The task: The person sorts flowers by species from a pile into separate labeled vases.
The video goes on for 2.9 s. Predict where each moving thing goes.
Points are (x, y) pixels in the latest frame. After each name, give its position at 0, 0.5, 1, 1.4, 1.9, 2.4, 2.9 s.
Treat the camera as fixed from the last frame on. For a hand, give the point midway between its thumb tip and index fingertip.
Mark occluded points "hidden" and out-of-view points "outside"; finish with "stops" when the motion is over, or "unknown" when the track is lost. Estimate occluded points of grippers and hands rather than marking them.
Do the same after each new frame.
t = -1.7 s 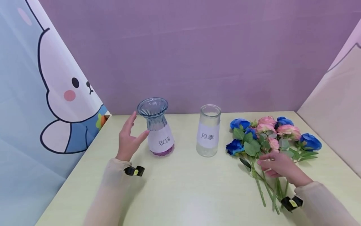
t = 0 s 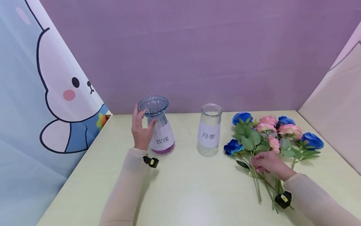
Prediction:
blue rose with large leaves: (247, 138) (268, 135) (273, 144) (270, 147) (257, 151) (249, 153) (251, 134)
right hand: (250, 163) (248, 154) (237, 156) (230, 154) (211, 151) (205, 142) (201, 124)

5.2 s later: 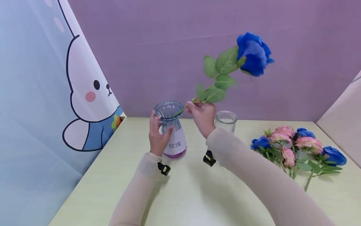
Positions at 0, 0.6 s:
blue rose with large leaves: (225, 75) (191, 69)
right hand: (187, 102) (176, 107)

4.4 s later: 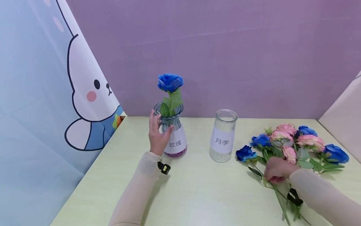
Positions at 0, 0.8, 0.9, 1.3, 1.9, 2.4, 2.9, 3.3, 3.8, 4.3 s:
dark blue rose with thin stem: (255, 163) (253, 146) (255, 143) (269, 139) (267, 151) (257, 148) (239, 145) (235, 135) (232, 109) (211, 89)
right hand: (269, 179) (260, 162) (260, 159) (261, 150) (248, 154) (236, 145) (222, 138) (218, 125) (211, 102) (189, 93)

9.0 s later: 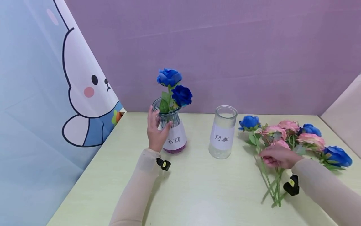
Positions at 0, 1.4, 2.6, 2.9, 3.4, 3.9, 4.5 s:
blue rose: (255, 138) (260, 157) (251, 138) (258, 131) (250, 101) (228, 79) (196, 79)
right hand: (259, 158) (232, 157) (219, 125) (223, 121) (214, 104) (200, 96) (177, 99)

